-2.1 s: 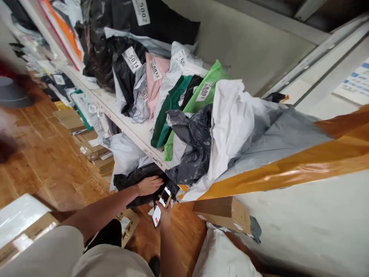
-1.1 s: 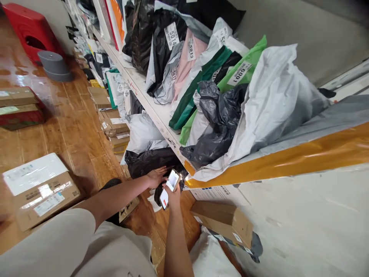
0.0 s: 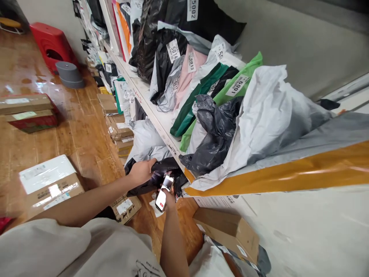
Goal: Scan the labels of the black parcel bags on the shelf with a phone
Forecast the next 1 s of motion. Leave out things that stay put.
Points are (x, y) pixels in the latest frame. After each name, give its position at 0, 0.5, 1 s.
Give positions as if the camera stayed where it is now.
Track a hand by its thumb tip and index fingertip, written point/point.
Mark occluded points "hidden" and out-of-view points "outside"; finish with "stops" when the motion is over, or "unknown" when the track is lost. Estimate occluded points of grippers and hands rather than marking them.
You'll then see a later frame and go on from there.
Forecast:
smartphone: (164, 193) (154, 190) (162, 194)
large black parcel bag: (151, 172) (148, 167) (146, 166)
left hand: (153, 170)/(153, 166) (151, 158)/(151, 151) (158, 168)/(162, 165)
right hand: (162, 186)/(163, 183) (149, 188)/(159, 177) (159, 183)/(159, 185)

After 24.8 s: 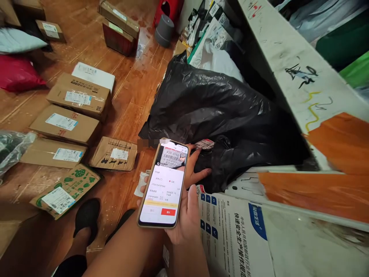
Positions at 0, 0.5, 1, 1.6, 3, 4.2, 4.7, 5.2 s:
smartphone: (164, 183) hidden hidden (147, 190) (146, 191) (154, 184) (150, 212) (144, 255)
small black parcel bag with label: (222, 162) (222, 161) (224, 162) (225, 161) (225, 161) (222, 160) (214, 145) (215, 143)
left hand: (209, 170)/(202, 149) (209, 170)/(201, 149) (212, 170)/(202, 151) (212, 170)/(202, 150) (213, 170)/(199, 150) (206, 166)/(198, 148) (198, 147)/(196, 140) (216, 138)/(201, 127)

